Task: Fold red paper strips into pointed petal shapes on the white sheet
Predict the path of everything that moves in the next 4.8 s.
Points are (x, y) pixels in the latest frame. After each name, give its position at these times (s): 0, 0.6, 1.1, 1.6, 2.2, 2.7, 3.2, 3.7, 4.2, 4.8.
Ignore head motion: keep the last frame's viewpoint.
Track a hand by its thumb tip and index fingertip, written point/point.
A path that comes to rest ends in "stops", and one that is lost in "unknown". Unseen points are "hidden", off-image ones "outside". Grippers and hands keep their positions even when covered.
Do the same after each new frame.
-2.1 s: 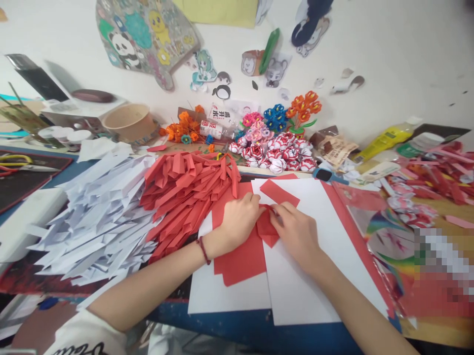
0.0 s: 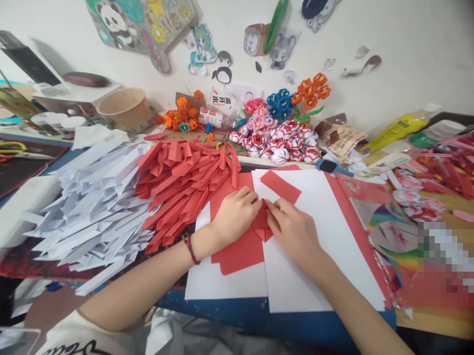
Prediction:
left hand: (258, 207)/(254, 211) (258, 205)/(255, 207) (258, 207)/(256, 209) (257, 209)/(255, 210) (257, 209)/(255, 210) (259, 214)/(257, 214) (259, 211)/(258, 210) (258, 211)/(258, 211) (254, 212)/(259, 209) (247, 214)/(258, 207)
right hand: (272, 212)/(266, 202) (274, 214)/(268, 200) (273, 216)/(267, 200) (273, 217)/(267, 202) (272, 216)/(267, 203) (274, 218)/(268, 212) (273, 217)/(268, 207) (273, 213)/(273, 215) (275, 213)/(267, 202) (271, 214)/(264, 200)

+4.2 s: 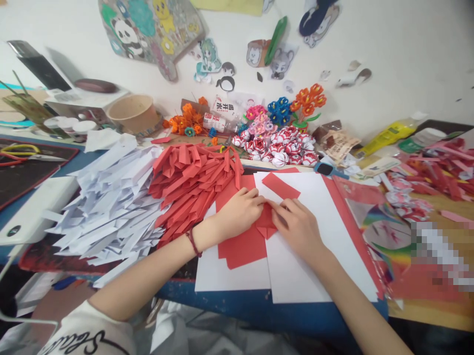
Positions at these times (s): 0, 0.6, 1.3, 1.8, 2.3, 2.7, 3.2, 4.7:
folded red paper strip: (266, 219) (263, 219) (263, 219) (267, 220) (266, 216) (264, 212) (263, 208) hidden
left hand: (257, 211)/(262, 209) (251, 214)/(261, 206) (248, 223)/(251, 219) (323, 353)/(307, 347) (283, 234)/(280, 233) (281, 221)/(279, 222) (251, 212)/(246, 220) (300, 195)/(294, 202)
right hand: (277, 212)/(269, 202) (273, 213)/(266, 200) (273, 211)/(267, 201) (262, 206)/(265, 202) (262, 205)/(265, 203) (269, 204)/(269, 205) (261, 198)/(270, 202) (277, 186)/(277, 188)

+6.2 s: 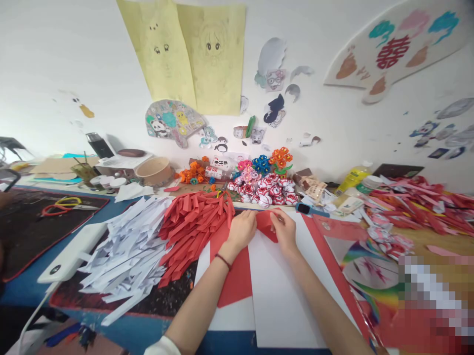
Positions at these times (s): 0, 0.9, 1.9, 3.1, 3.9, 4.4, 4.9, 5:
left hand: (254, 219)/(259, 216) (255, 206)/(257, 205) (257, 214)/(259, 213) (256, 220)/(259, 217) (256, 217)/(262, 218) (257, 222)/(258, 223) (258, 225)/(256, 228) (258, 226)/(256, 228)
right hand: (271, 213)/(270, 212) (271, 209)/(270, 208) (275, 212)/(273, 210) (272, 221)/(267, 218) (272, 219)/(266, 220) (272, 223)/(266, 223) (271, 224)/(269, 227) (271, 224)/(269, 228)

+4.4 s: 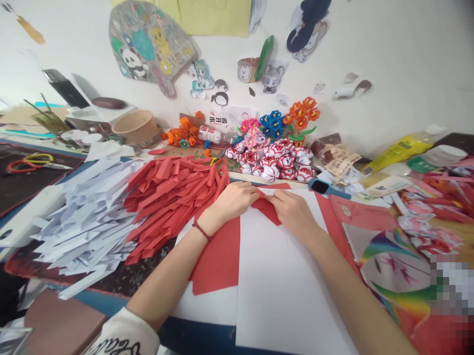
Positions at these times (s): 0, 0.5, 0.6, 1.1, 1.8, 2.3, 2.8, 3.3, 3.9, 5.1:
folded red paper strip: (263, 198) (263, 199) (263, 198) (263, 199) (265, 200) (261, 199) (263, 203) (263, 196) (264, 199) (275, 199)
left hand: (254, 198)/(255, 199) (255, 202)/(253, 204) (255, 203)/(252, 205) (254, 202)/(252, 205) (253, 201)/(254, 203) (256, 194)/(254, 195) (260, 199)/(257, 199) (253, 197)/(252, 201) (255, 197)/(250, 198) (264, 204)/(265, 202)

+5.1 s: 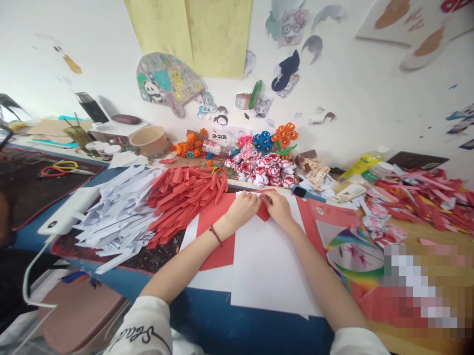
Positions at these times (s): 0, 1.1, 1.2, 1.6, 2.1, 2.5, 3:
folded red paper strip: (264, 201) (258, 200) (259, 201) (262, 204) (260, 214) (258, 212) (256, 213)
left hand: (255, 204)/(256, 203) (249, 204)/(248, 207) (251, 204)/(249, 206) (252, 205)/(251, 207) (249, 211)/(249, 212) (221, 258)/(217, 266) (175, 274)/(170, 294)
right hand: (265, 199)/(260, 198) (263, 196)/(259, 198) (263, 196)/(259, 197) (272, 206)/(264, 201) (270, 214)/(265, 215) (272, 216)/(265, 215) (267, 215)/(264, 215)

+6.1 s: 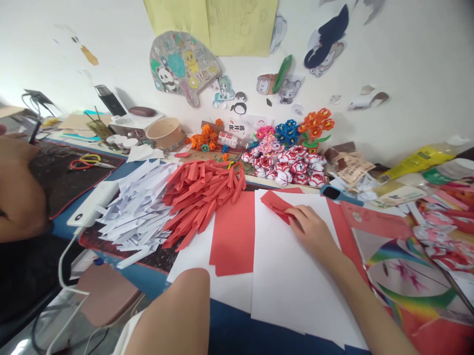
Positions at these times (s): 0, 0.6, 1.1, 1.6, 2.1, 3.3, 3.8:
right hand: (293, 218)/(286, 213) (293, 219)/(286, 213) (295, 219)/(290, 219) (299, 219)/(291, 222) (296, 217)/(288, 219) (292, 219)/(287, 220) (290, 218)/(291, 222)

